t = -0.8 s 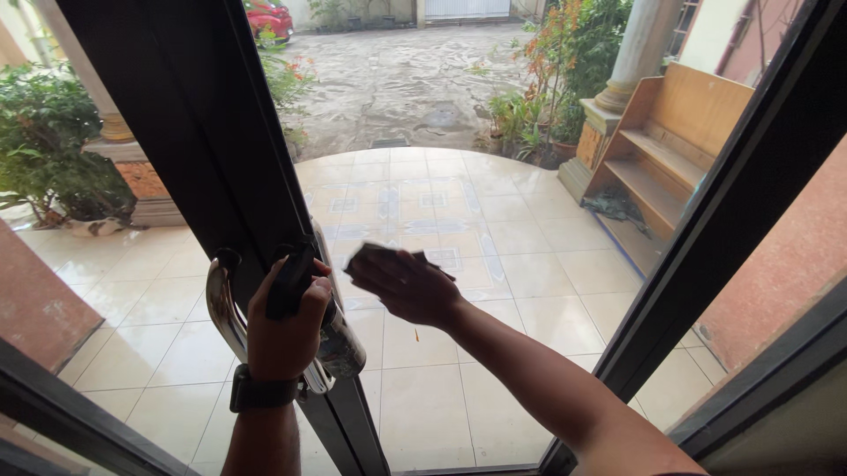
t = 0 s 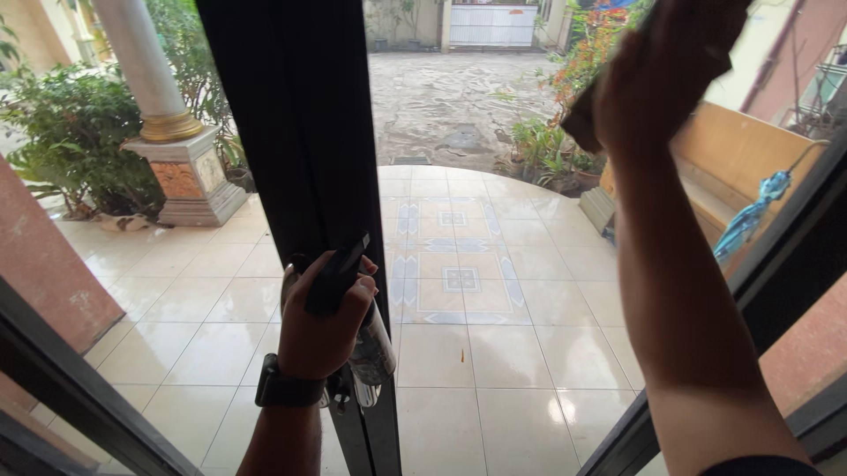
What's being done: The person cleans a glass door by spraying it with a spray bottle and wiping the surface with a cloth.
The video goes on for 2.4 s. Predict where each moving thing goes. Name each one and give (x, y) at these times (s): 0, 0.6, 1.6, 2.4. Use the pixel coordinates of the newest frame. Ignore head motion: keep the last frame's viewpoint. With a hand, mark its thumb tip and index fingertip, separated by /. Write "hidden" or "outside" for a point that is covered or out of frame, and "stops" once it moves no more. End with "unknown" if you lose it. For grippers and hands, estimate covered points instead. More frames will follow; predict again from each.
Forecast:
spray bottle with black trigger: (360, 321) (337, 317) (380, 103) (407, 21)
dark cleaning cloth: (648, 69) (417, 219) (655, 181) (625, 227)
left hand: (362, 283)/(366, 271) (341, 276)/(347, 262) (395, 0)/outside outside
right hand: (638, 43)/outside (403, 247)/(387, 208) (609, 190)/(646, 144) (586, 238)/(611, 198)

